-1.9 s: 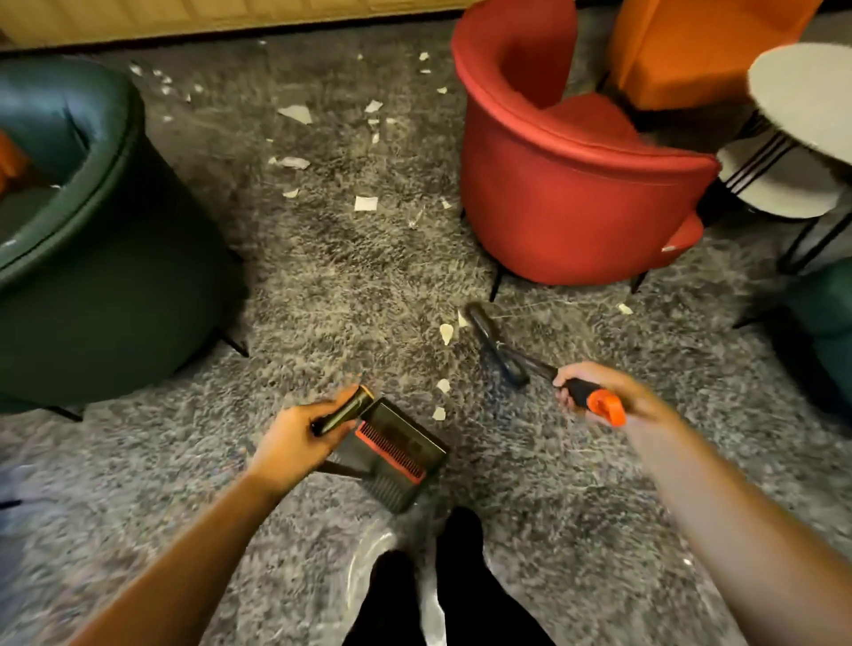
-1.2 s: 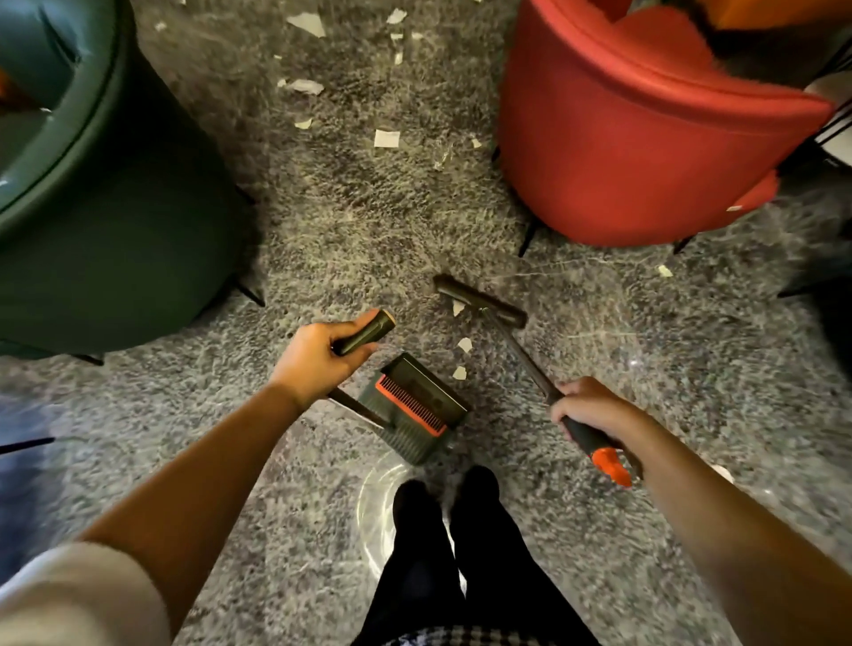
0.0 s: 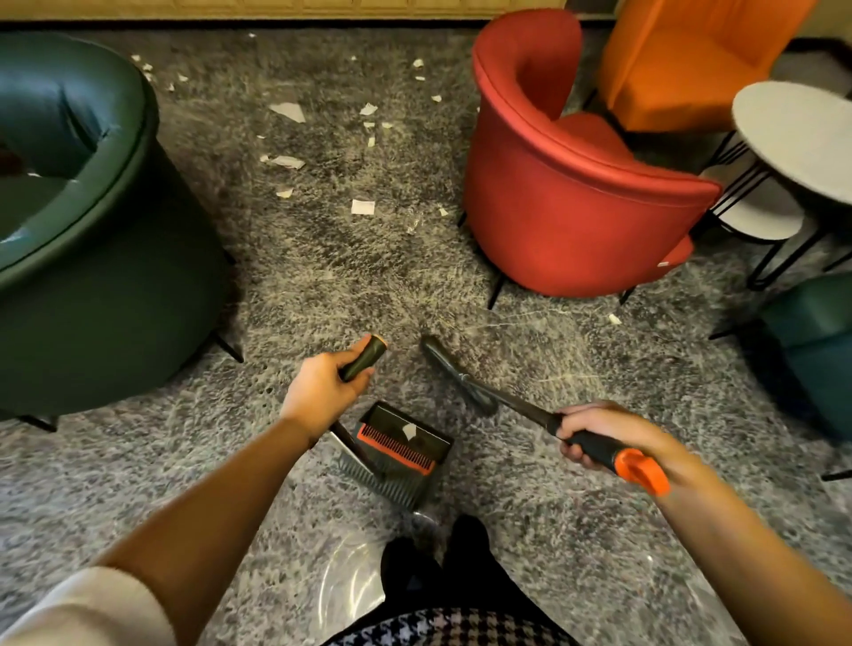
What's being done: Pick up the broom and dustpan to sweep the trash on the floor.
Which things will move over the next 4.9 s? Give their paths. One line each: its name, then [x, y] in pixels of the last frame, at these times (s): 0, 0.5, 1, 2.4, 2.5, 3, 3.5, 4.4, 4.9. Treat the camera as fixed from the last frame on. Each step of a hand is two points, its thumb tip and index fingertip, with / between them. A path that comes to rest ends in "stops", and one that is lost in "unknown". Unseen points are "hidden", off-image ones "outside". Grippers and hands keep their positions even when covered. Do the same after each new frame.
broom with orange handle tip: [513, 402] [472, 256] [437, 113] [338, 47] [331, 52] [339, 47] [356, 58] [306, 61] [292, 16]
green dustpan with orange comb: [395, 454] [350, 302] [332, 145] [288, 59] [286, 62] [288, 71] [269, 71] [259, 93] [233, 67]
square white paper piece: [363, 208] [363, 208] [363, 208] [308, 39] [295, 44] [287, 50] [273, 56] hidden hidden
small white paper scrap: [409, 430] [358, 283] [338, 130] [297, 54] [296, 57] [297, 66] [279, 67] [252, 62] [237, 59]
left hand: [363, 368]/[363, 347] [311, 243]/[302, 215] [292, 102]/[282, 77] [269, 43]/[270, 22] [267, 45]/[268, 23] [266, 49]/[268, 34] [248, 52]/[252, 34] [243, 65]/[247, 47] [203, 31]/[195, 19]
right hand: [556, 435]/[547, 424] [509, 260]/[508, 259] [457, 105]/[460, 99] [351, 61]/[350, 50] [349, 61]/[346, 56] [363, 35]/[361, 52] [370, 72]/[368, 60] [334, 57]/[327, 59] [310, 11]/[308, 7]

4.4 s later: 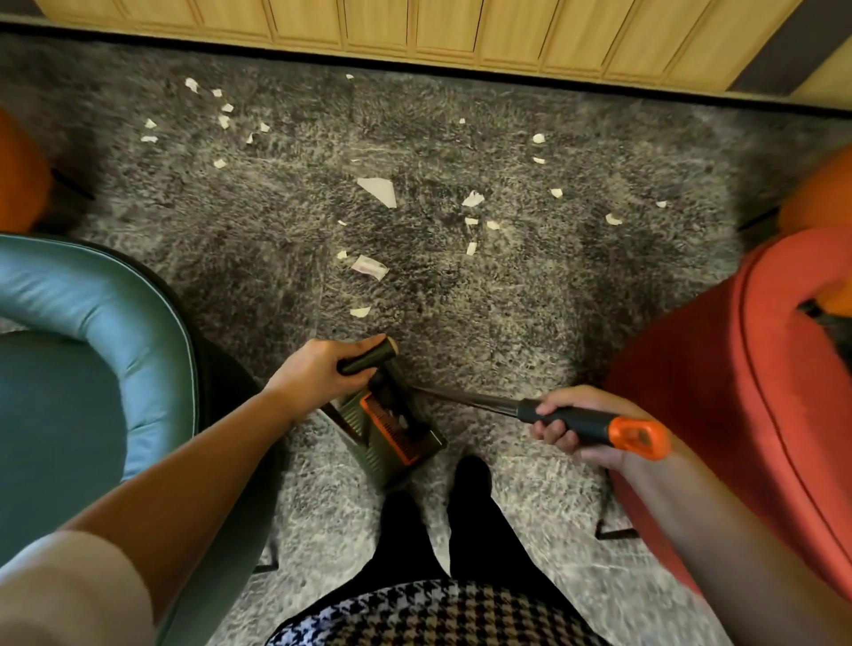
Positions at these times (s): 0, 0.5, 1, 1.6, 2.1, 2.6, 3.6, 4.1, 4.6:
broom with orange handle tip: [479, 401] [459, 276] [417, 135] [370, 158] [389, 209] [409, 227] [391, 214] [413, 220] [389, 134]
green dustpan with orange comb: [386, 433] [349, 356] [338, 236] [324, 208] [324, 231] [325, 245] [321, 239] [320, 240] [295, 184]
pinkish white paper wrapper: [370, 268] [370, 268] [370, 268] [370, 268] [365, 274] [354, 332] [357, 332] [355, 336] [335, 296]
small white paper scrap: [382, 356] [357, 339] [343, 223] [329, 198] [330, 219] hidden hidden hidden hidden
left hand: [367, 371]/[378, 334] [310, 293]/[301, 263] [302, 202]/[292, 183] [277, 195]/[267, 169] [280, 195]/[268, 172] [287, 201]/[276, 179] [273, 188]/[264, 171] [274, 190]/[265, 172] [215, 121]/[197, 101]
right hand: [534, 413]/[521, 415] [491, 274]/[490, 273] [432, 119]/[431, 117] [390, 180]/[387, 181] [421, 232]/[415, 234] [462, 231]/[438, 228] [439, 249]/[435, 244] [478, 226]/[453, 224] [428, 143]/[413, 142]

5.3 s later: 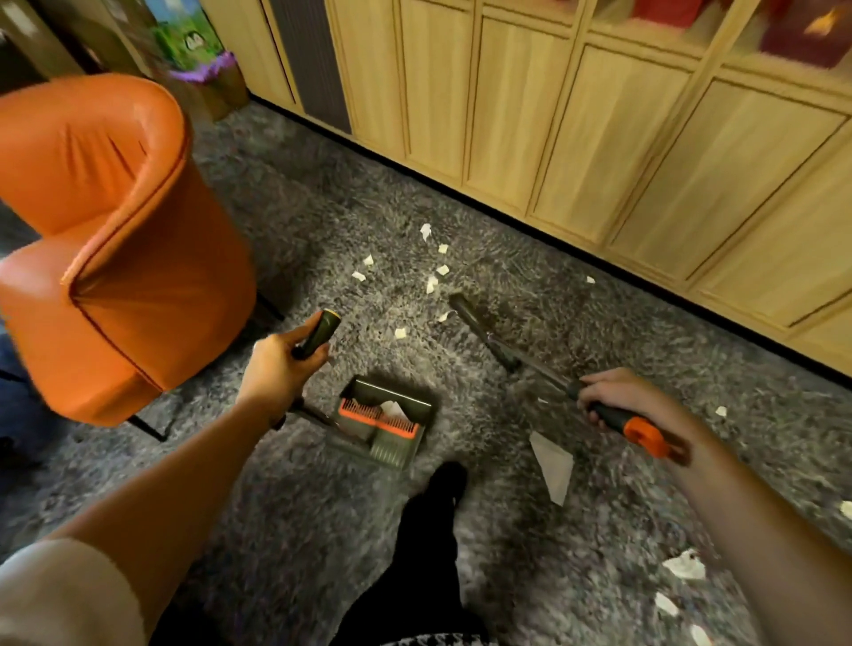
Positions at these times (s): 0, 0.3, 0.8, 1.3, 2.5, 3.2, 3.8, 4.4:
broom with orange handle tip: [543, 370] [516, 264] [473, 216] [452, 249] [472, 170] [398, 130] [355, 146] [390, 128]
green dustpan with orange comb: [381, 422] [380, 312] [385, 252] [377, 256] [383, 226] [306, 159] [300, 152] [317, 148]
pinkish white paper wrapper: [393, 412] [392, 313] [394, 257] [389, 260] hidden hidden hidden hidden
small white paper scrap: [426, 232] [426, 232] [426, 232] [426, 232] [426, 232] [371, 120] hidden hidden
small white paper scrap: [431, 284] [431, 284] [431, 284] [397, 228] hidden hidden hidden hidden
small white paper scrap: [443, 269] [443, 269] [443, 269] [443, 269] [443, 269] [384, 132] hidden hidden
left hand: [325, 347]/[317, 311] [339, 264]/[335, 237] [345, 225]/[341, 205] [347, 226]/[344, 206] [323, 180]/[313, 159] [277, 137]/[278, 120] [275, 117]/[275, 102] [301, 116]/[303, 102]
right hand: [580, 406]/[570, 383] [536, 285]/[530, 282] [489, 241]/[488, 236] [479, 268]/[470, 266] [501, 172]/[489, 171] [410, 147]/[408, 142] [375, 149]/[374, 158] [416, 129]/[406, 133]

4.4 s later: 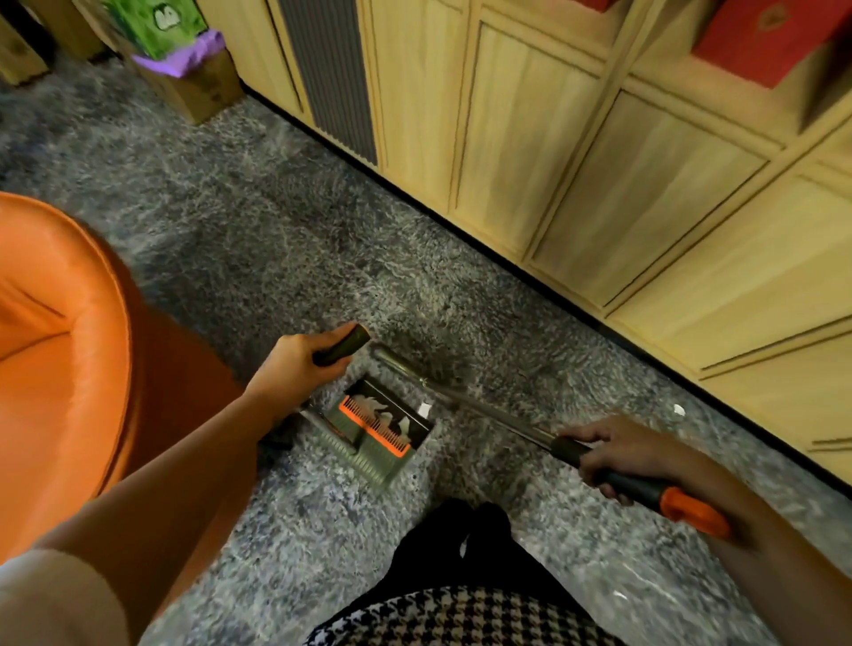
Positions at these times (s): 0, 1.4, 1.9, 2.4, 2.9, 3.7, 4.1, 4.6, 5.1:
broom with orange handle tip: [514, 424] [465, 514] [445, 586] [441, 488] [395, 548] [459, 541] [433, 603] [462, 621] outside
green dustpan with orange comb: [374, 430] [368, 504] [336, 522] [326, 512] [308, 503] [298, 514] [302, 523] [314, 521] [504, 490]
left hand: [344, 361]/[348, 324] [321, 415]/[321, 375] [311, 429]/[312, 384] [298, 432]/[307, 391] [299, 427]/[306, 384] [289, 420]/[301, 384] [313, 406]/[325, 368] [323, 406]/[334, 368] [563, 407]/[583, 374]
right hand: [580, 473]/[544, 438] [481, 598]/[483, 571] outside/[483, 609] [445, 576]/[451, 556] outside/[432, 606] outside/[478, 637] outside outside outside

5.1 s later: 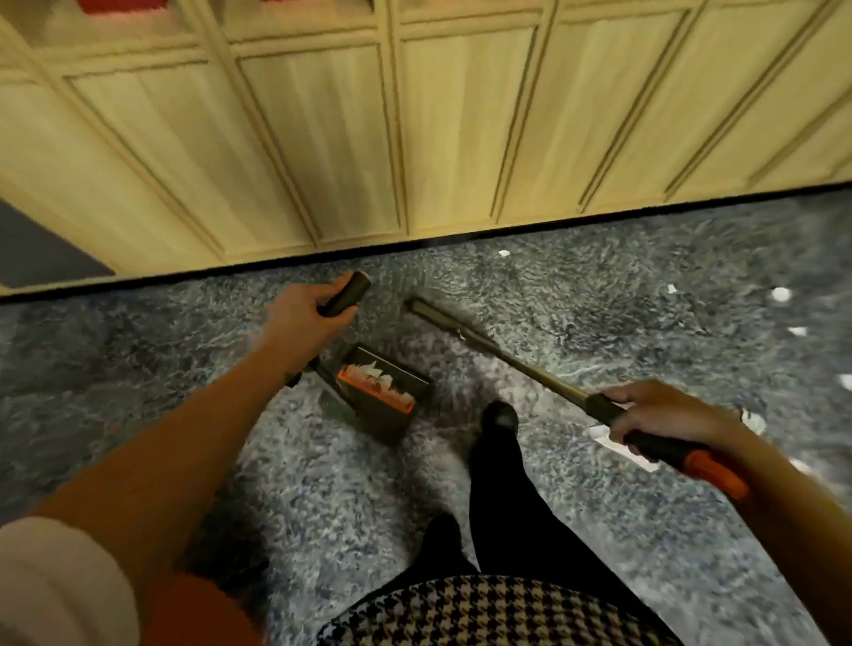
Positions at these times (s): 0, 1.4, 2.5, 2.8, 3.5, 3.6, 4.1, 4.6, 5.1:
broom with orange handle tip: [546, 380] [509, 171] [507, 199] [549, 231] [736, 382] [737, 386] [715, 348] [677, 249] [722, 191]
green dustpan with orange comb: [378, 393] [473, 113] [470, 126] [504, 129] [707, 229] [720, 237] [760, 204] [760, 177] [756, 165]
large triangular paper piece: [623, 449] [623, 449] [623, 449] [623, 449] [623, 449] [623, 449] [623, 449] [742, 252] [772, 167]
left hand: [358, 301]/[353, 269] [492, 68]/[507, 51] [496, 80]/[513, 66] [540, 95]/[567, 81] [747, 208]/[810, 204] [765, 216]/[828, 216] [812, 200]/outside [818, 186]/outside [810, 176]/outside
right hand: [616, 435]/[594, 415] [509, 195]/[510, 198] [503, 229]/[519, 224] [526, 267]/[548, 268] [689, 392]/[685, 386] [684, 389]/[681, 383] [654, 314]/[658, 334] [627, 216]/[637, 241] [675, 180]/[686, 189]

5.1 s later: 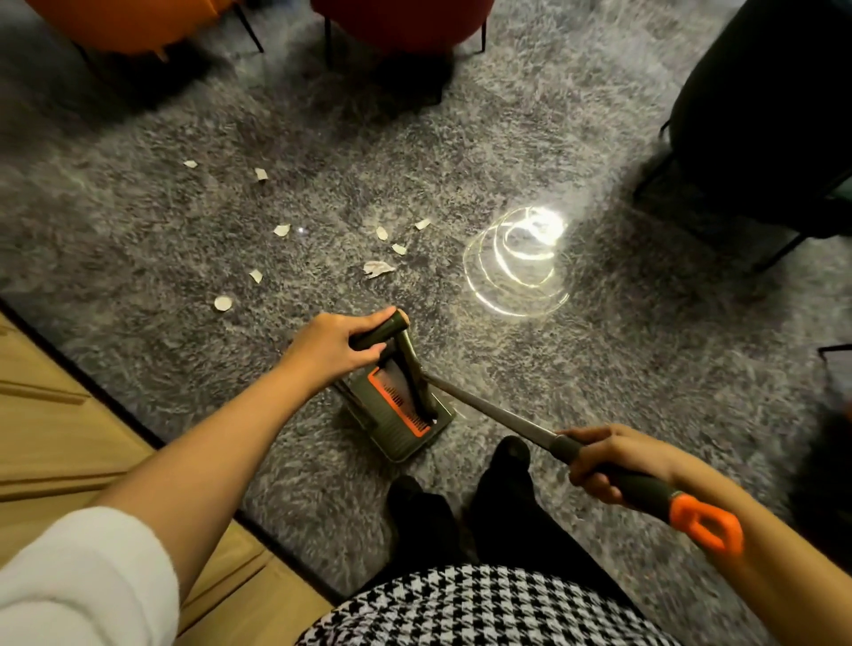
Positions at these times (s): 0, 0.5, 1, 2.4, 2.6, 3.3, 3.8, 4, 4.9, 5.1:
broom with orange handle tip: [499, 414] [483, 357] [336, 226] [319, 363] [319, 350] [379, 211] [432, 103] [419, 109] [321, 170] [328, 158]
green dustpan with orange comb: [397, 405] [364, 399] [256, 367] [230, 458] [233, 460] [242, 324] [282, 155] [277, 140] [235, 147] [240, 151]
large triangular paper piece: [397, 388] [363, 377] [245, 350] hidden hidden hidden hidden hidden hidden hidden
crumpled white paper scrap: [378, 268] [378, 268] [378, 268] [378, 268] [378, 268] [378, 268] [378, 268] [378, 268] [297, 187] [254, 145]
left hand: [381, 346]/[387, 295] [306, 351]/[286, 302] [194, 382]/[154, 345] [150, 458]/[100, 442] [146, 456]/[95, 444] [194, 297]/[157, 260] [255, 146]/[247, 98] [247, 130]/[242, 84] [236, 99]/[240, 70] [219, 110]/[226, 88]
right hand: [576, 473]/[544, 452] [538, 398]/[509, 374] [388, 223]/[378, 225] [379, 329]/[349, 342] [389, 306]/[350, 318] [445, 214]/[422, 209] [465, 123]/[463, 124] [438, 141]/[440, 138] [357, 189]/[351, 186] [365, 181]/[354, 170]

